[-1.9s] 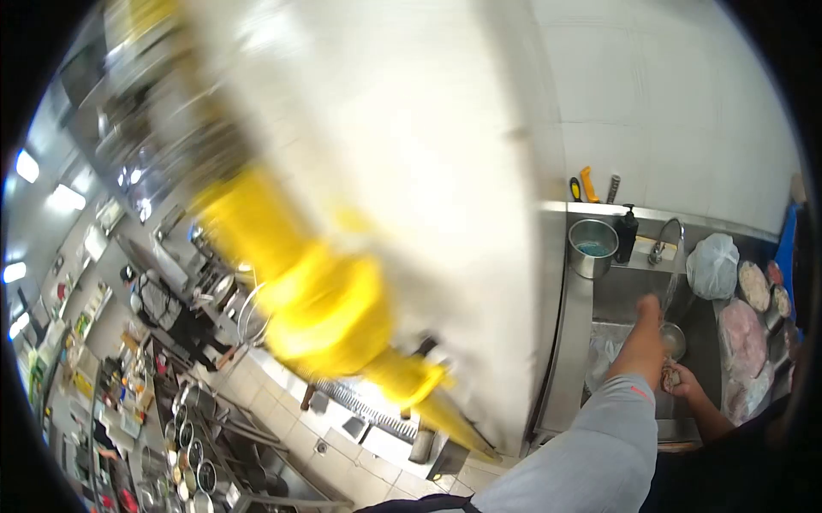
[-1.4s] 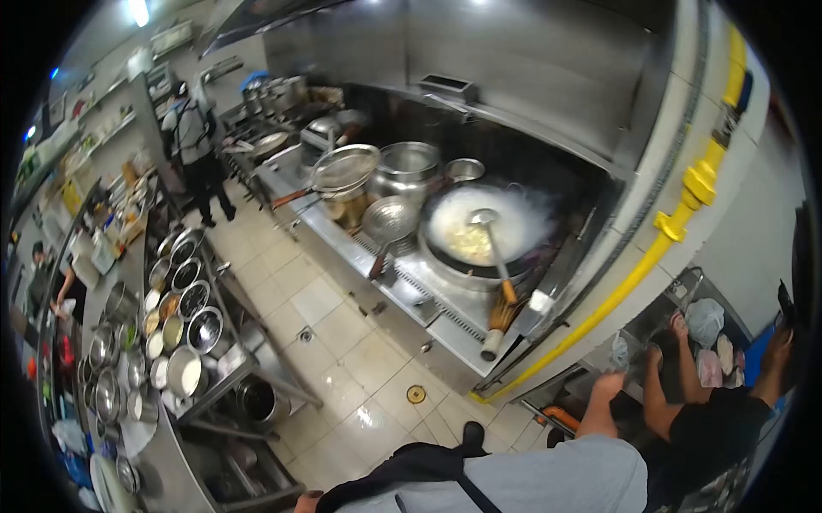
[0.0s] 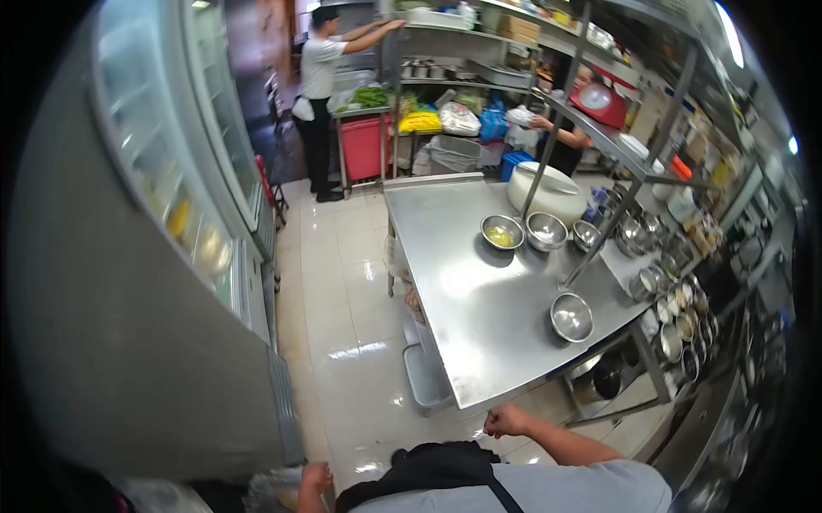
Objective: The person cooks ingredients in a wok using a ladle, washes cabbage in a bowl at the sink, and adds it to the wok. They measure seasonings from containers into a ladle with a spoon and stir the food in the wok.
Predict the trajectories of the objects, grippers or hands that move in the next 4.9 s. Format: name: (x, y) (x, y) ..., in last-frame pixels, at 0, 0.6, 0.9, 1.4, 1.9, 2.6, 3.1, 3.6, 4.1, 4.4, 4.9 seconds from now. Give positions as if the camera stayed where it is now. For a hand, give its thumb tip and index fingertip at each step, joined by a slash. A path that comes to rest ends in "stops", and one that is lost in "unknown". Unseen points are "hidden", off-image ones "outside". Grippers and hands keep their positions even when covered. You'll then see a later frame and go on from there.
left hand: (329, 460)/(330, 461) (289, 399)/(287, 401) (284, 361)/(284, 367) (286, 281)/(284, 286) (336, 217)/(335, 219) (282, 190)/(275, 194) (355, 248)/(352, 254) (365, 233)/(360, 235) (367, 216)/(361, 218) (372, 206)/(365, 207) (374, 192)/(367, 196)
right hand: (486, 424)/(489, 425) (395, 309)/(397, 307) (362, 258)/(365, 254) (349, 220)/(356, 217) (379, 197)/(384, 199) (396, 201)/(397, 203) (404, 195)/(404, 196) (428, 189)/(428, 191) (521, 151)/(535, 146) (552, 130)/(566, 139) (566, 148)/(568, 156)

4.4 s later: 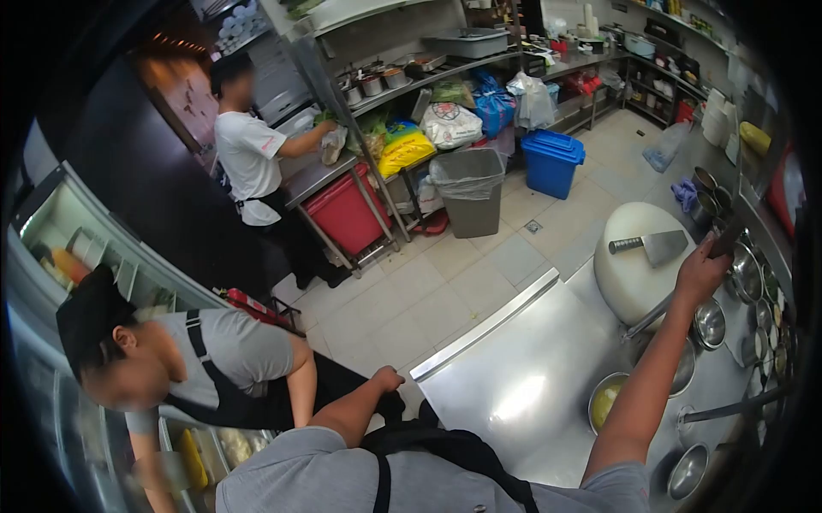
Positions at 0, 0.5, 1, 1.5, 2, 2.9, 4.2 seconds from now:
left hand: (404, 380)/(394, 376) (394, 330)/(387, 333) (378, 311)/(375, 313) (410, 276)/(408, 278) (411, 211)/(407, 210) (437, 60)/(435, 56) (420, 115)/(414, 114)
right hand: (710, 229)/(726, 239) (718, 248)/(718, 258) (715, 259)/(715, 271) (727, 288)/(727, 294) (715, 291)/(718, 311) (553, 136)/(566, 134) (421, 53)/(424, 52)

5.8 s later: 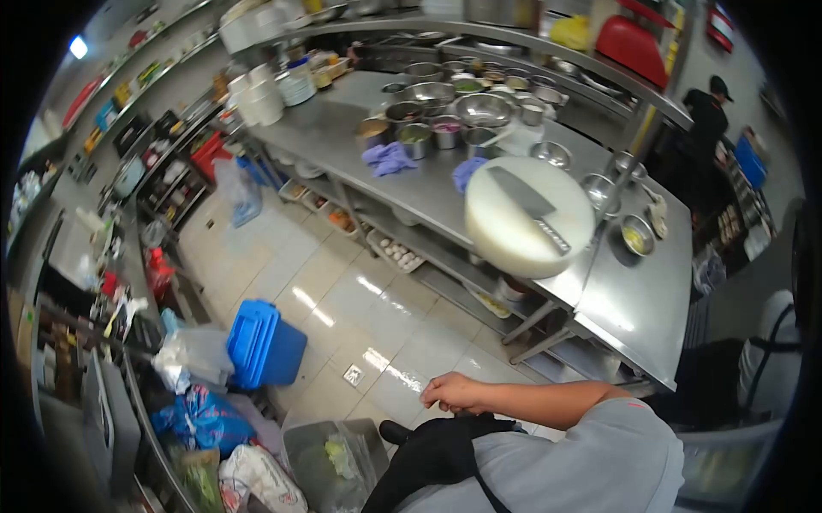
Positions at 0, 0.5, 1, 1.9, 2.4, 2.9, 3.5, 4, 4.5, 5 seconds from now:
empty rectangular steel tray: hidden (360, 325) (675, 273) (664, 215) (664, 206) stops

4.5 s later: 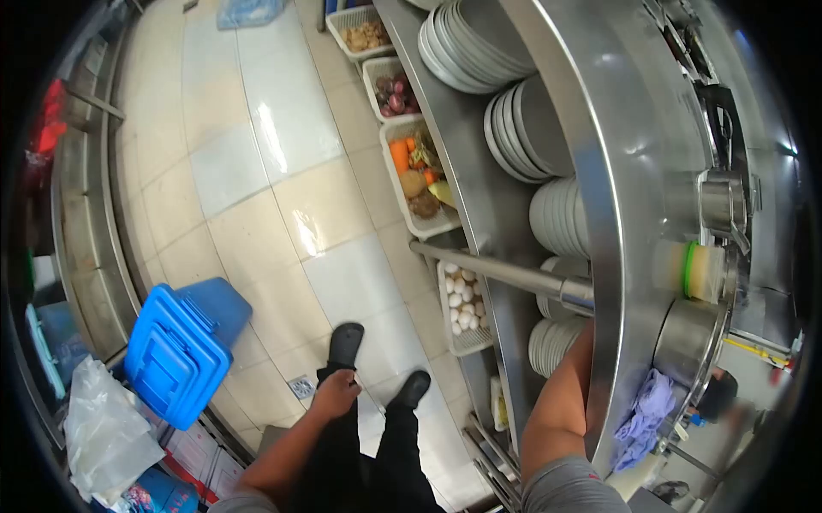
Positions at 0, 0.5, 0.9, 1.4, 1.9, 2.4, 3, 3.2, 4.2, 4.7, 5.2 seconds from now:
large white bowl: hidden hidden hidden (499, 431) (205, 186) (123, 59) hidden hidden outside outside outside
left hand: (358, 388)/(349, 376) (366, 397)/(355, 383) (427, 421)/(417, 405) (401, 415)/(424, 413) (57, 244)/(165, 171) unknown
right hand: (613, 274)/(640, 280) (584, 339)/(601, 338) (565, 362)/(578, 356) (488, 505)/(509, 498) unknown

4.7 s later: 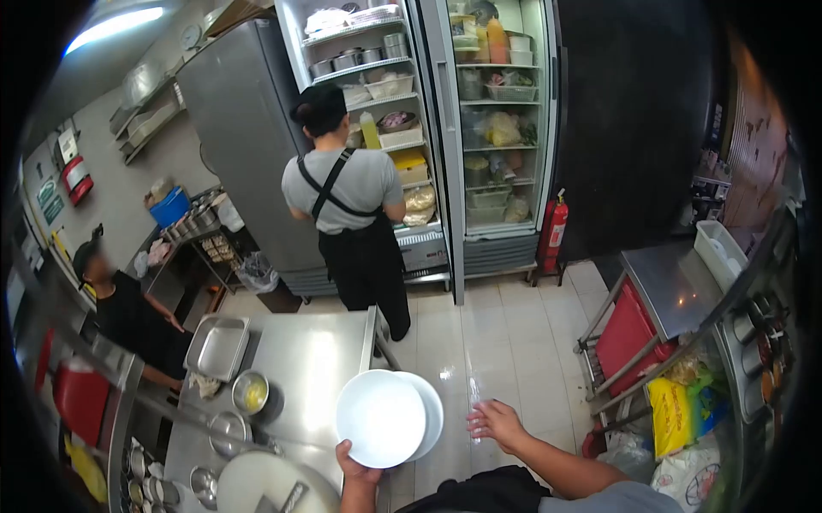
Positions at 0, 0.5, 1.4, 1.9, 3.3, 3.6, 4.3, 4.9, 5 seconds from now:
large white bowl: (380, 418) (316, 367) (300, 387) (301, 393) (307, 385) (296, 365) (192, 318) (154, 334) (155, 336)
white plate: (406, 417) (336, 361) (314, 385) (310, 389) hidden hidden (192, 317) (181, 360) (180, 367)
left hand: (348, 443)/(363, 417) (314, 393)/(311, 381) (313, 399)/(316, 418) (317, 406)/(314, 428) (312, 388)/(308, 409) (314, 372)/(315, 387) (188, 310)/(192, 330) (155, 338)/(155, 350) (157, 339)/(157, 351)
right hand: (482, 405)/(474, 410) (485, 286)/(486, 283) (420, 295)/(422, 290) (326, 300)/(324, 297) (290, 316)/(292, 320) (278, 337)/(276, 354) (185, 300)/(182, 316) (150, 319)/(155, 329) (149, 322)/(154, 331)

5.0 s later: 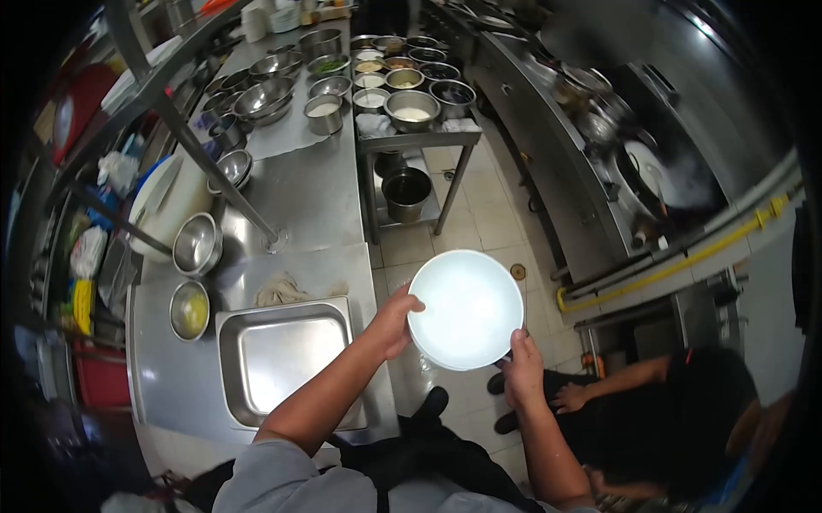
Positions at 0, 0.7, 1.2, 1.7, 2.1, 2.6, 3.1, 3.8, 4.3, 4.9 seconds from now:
large white bowl: (465, 309) (330, 204) (308, 180) stops
white plate: (282, 288) (339, 230) (312, 207) stops
left hand: (421, 304)/(433, 283) (305, 212)/(301, 208) (271, 160)/(244, 155) (510, 102)/(505, 77) (562, 122)/(561, 103) (592, 114)/(595, 106) (606, 108)/(610, 105) unknown
right hand: (520, 327)/(506, 319) (363, 202)/(368, 201) (463, 206)/(467, 207) (580, 216)/(584, 211) (594, 218)/(592, 218) (668, 188)/(672, 190) (665, 177)/(668, 185) (664, 187)/(663, 194) (656, 177)/(653, 180) (653, 178)/(654, 182)

